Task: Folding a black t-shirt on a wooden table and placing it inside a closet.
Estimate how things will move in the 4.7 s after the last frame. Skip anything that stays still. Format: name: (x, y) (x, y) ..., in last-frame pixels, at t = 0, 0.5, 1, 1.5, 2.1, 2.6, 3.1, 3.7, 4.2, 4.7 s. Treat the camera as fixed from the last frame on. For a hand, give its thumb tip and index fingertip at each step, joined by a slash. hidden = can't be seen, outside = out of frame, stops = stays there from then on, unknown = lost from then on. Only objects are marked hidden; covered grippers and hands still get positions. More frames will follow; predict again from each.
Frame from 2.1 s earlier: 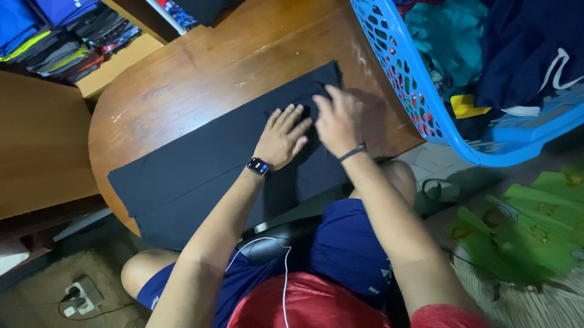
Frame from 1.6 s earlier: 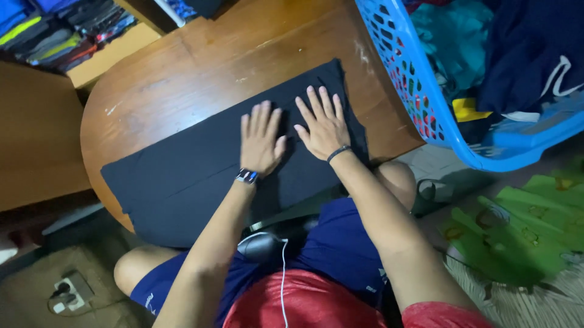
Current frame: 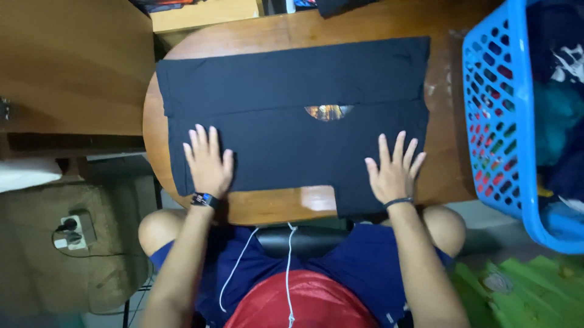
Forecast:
black t-shirt: (297, 117) (297, 117) (297, 118) (296, 129) (296, 106) (295, 106) (294, 107) (305, 134) stops
left hand: (229, 151)/(214, 128) (197, 188)/(187, 178) (190, 185)/(190, 180) (182, 191)/(181, 188) (173, 135)/(176, 134) (171, 123)/(160, 120) (178, 147)/(168, 127) (198, 153)/(197, 143) (199, 148)/(192, 144) (181, 132)/(175, 136)
right hand: (368, 160)/(382, 137) (389, 203)/(414, 200) (415, 191)/(421, 183) (437, 191)/(435, 181) (434, 97)/(436, 88) (423, 71)/(431, 59) (372, 130)/(384, 107) (380, 163)/(393, 140) stops

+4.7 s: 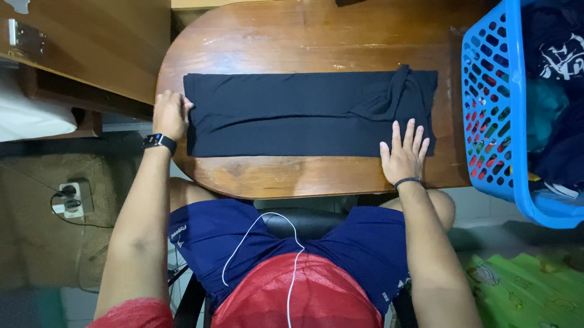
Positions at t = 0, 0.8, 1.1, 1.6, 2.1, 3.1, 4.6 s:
left hand: (191, 103)/(185, 107) (216, 105)/(207, 106) (212, 114)/(203, 113) (214, 110)/(206, 105) (242, 142)/(208, 122) (352, 76)/(344, 69) (404, 112)/(411, 87)

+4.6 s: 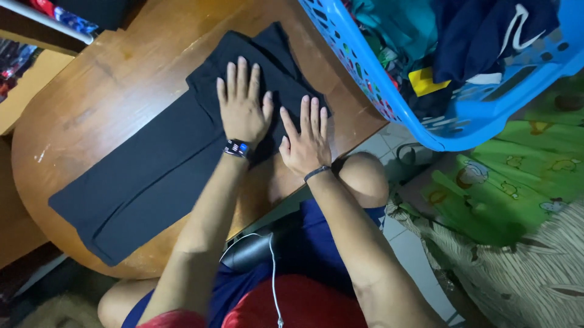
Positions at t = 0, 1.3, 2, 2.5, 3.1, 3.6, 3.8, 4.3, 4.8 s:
left hand: (270, 93)/(257, 64) (125, 203)/(104, 185) (124, 211)/(91, 193) (178, 190)/(150, 168) (160, 211)/(127, 197) (174, 232)/(141, 220) (160, 248)/(146, 235) (134, 255)/(121, 254) (116, 258)/(117, 261)
right hand: (285, 140)/(281, 108) (288, 137)/(282, 108) (269, 146)/(255, 128) (232, 175)/(224, 145) (256, 159)/(249, 130) (285, 142)/(286, 108) (307, 121)/(304, 104) (321, 106)/(322, 96) (327, 103)/(333, 102)

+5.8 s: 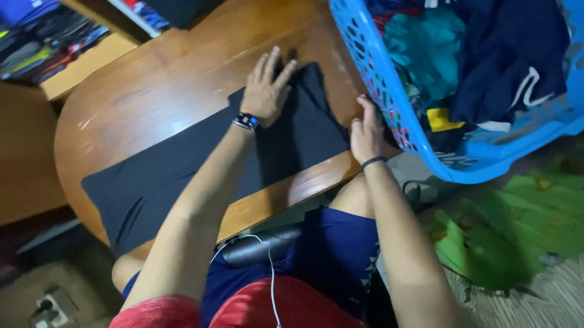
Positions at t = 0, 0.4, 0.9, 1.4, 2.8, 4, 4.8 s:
left hand: (289, 87)/(294, 61) (279, 69)/(276, 71) (279, 64)/(272, 62) (257, 98)/(251, 66) (258, 159)/(258, 158) (250, 145)/(247, 141) (291, 150)/(292, 126)
right hand: (358, 122)/(359, 99) (358, 122)/(353, 102) (335, 125)/(350, 104) (332, 123)/(348, 104) (311, 136)/(304, 136) (312, 110)/(309, 101) (299, 112)/(296, 103)

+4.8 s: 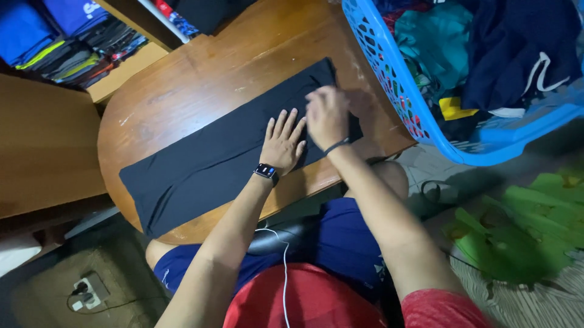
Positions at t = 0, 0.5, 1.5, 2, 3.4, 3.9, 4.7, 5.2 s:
black t-shirt: (243, 151) (243, 151) (243, 151) (232, 142) (225, 149) (218, 150) (209, 154) (206, 153)
left hand: (304, 142)/(305, 119) (305, 143)/(303, 121) (156, 195)/(149, 199) (146, 203)/(144, 210) (164, 189)/(162, 192) (155, 191)/(150, 196) (151, 197)/(142, 197) (160, 223)/(152, 231)
right hand: (312, 105)/(309, 96) (297, 123)/(298, 99) (279, 138)/(287, 109) (277, 135)/(286, 107) (176, 200)/(176, 198) (174, 212)/(165, 205) (174, 211)/(166, 204) (151, 198)/(144, 188)

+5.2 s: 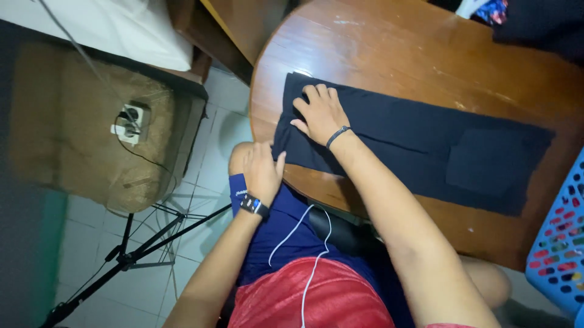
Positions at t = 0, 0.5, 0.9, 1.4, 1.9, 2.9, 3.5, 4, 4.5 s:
black t-shirt: (406, 148) (406, 146) (411, 147) (427, 154) (441, 157) stops
left hand: (285, 151)/(272, 150) (290, 135)/(278, 126) (294, 124)/(282, 127) (327, 135)/(316, 132) (382, 168)/(379, 145) (331, 171)/(330, 169) (346, 97)/(343, 92) (344, 113)/(352, 100) (357, 145)/(374, 124)
right hand: (295, 121)/(298, 106) (284, 110)/(281, 72) (302, 95)/(298, 88) (337, 99)/(329, 92) (373, 128)/(379, 118) (364, 131)/(377, 121) (360, 159)/(386, 130) (367, 155)/(371, 138) (342, 154)/(369, 129)

